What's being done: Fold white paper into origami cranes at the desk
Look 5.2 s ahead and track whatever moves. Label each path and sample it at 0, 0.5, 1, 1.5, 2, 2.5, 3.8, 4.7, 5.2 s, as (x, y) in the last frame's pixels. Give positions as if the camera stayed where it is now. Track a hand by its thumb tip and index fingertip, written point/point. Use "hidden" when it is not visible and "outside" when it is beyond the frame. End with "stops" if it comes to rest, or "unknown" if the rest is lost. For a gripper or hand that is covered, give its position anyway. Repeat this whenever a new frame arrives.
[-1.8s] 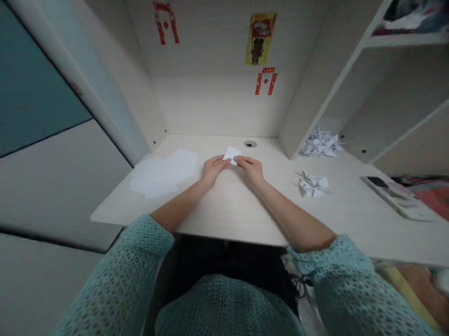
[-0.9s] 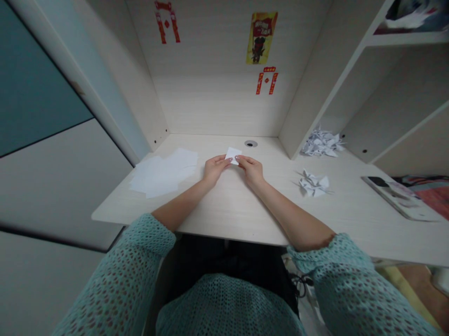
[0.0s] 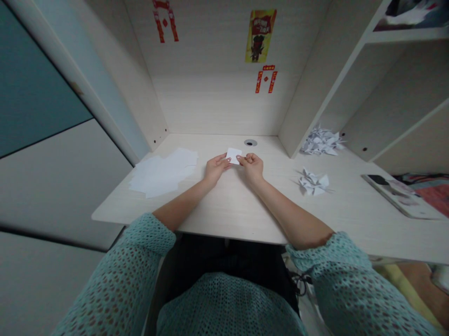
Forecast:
small folded white origami paper: (234, 155) (234, 155) (235, 155) (235, 160) (231, 164) (229, 162) (227, 158) (234, 155) (234, 155)
left hand: (232, 159)/(229, 154) (232, 161)/(229, 155) (233, 160)/(230, 155) (231, 159)/(231, 158) (231, 159)/(230, 162) (228, 155)/(228, 162) (226, 154)/(222, 162) (233, 160)/(233, 154) (232, 160)/(233, 154)
right hand: (238, 156)/(247, 160) (234, 160)/(244, 150) (239, 156)/(244, 153) (239, 157)/(244, 152) (234, 159)/(236, 157) (231, 162)/(233, 167) (230, 164)/(230, 157) (237, 160)/(236, 154) (237, 161)/(236, 155)

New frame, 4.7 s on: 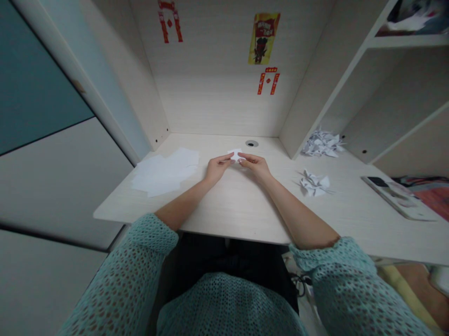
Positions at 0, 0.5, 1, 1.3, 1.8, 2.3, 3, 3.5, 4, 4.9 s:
right hand: (240, 161)/(238, 155) (239, 162)/(238, 155) (239, 162)/(237, 155) (237, 163)/(237, 156) (235, 165)/(236, 156) (238, 158)/(237, 158) (239, 158)/(239, 156) (238, 158)/(238, 157) (238, 157)/(239, 156) (239, 157)/(246, 159)

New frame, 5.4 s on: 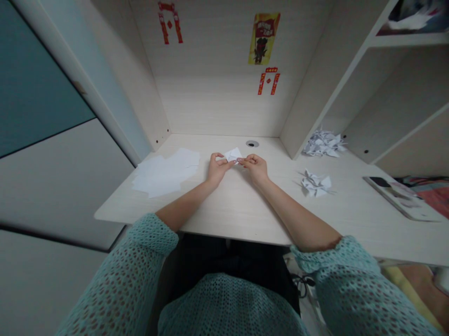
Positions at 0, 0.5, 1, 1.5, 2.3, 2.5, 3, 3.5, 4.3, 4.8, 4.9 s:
left hand: (236, 162)/(223, 157) (235, 162)/(224, 158) (234, 162)/(227, 155) (232, 162)/(226, 156) (229, 162)/(223, 155) (229, 162)/(224, 155) (234, 163)/(231, 155) (235, 163)/(232, 151) (232, 158)/(233, 156) (232, 158)/(232, 156) (231, 158)/(230, 154)
right hand: (239, 159)/(246, 161) (238, 161)/(244, 162) (238, 160)/(243, 155) (236, 163)/(240, 157) (240, 163)/(238, 157) (242, 156)/(238, 158) (239, 158)/(239, 162) (239, 160)/(239, 157) stops

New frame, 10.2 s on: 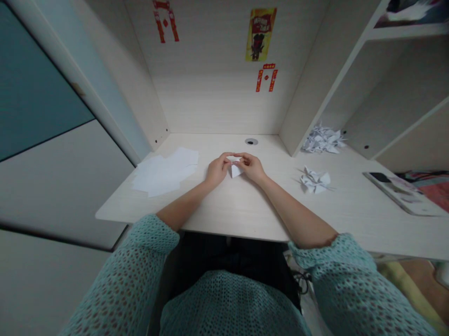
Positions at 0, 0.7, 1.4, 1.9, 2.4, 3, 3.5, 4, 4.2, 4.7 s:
small folded white origami paper: (235, 165) (238, 162) (234, 158) (235, 156) stops
right hand: (234, 163)/(233, 157) (241, 155)/(242, 155) (238, 162)/(235, 154) (237, 162)/(238, 159) stops

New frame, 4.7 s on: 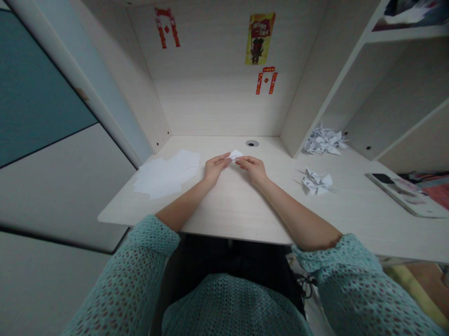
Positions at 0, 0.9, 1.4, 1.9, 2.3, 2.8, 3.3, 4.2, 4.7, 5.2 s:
left hand: (231, 160)/(229, 153) (227, 158)/(228, 151) (231, 158)/(231, 153) (233, 160)/(232, 156) (233, 160)/(232, 156) (233, 161)/(232, 157) (236, 163)/(234, 159) (237, 166)/(235, 156) (237, 160)/(235, 164) (238, 160)/(235, 165)
right hand: (238, 160)/(237, 160) (237, 159)/(237, 159) (237, 160)/(238, 161) (237, 160)/(237, 161) (236, 161)/(238, 161) (237, 160)/(247, 160) (239, 158)/(245, 156) (236, 162)/(237, 165) stops

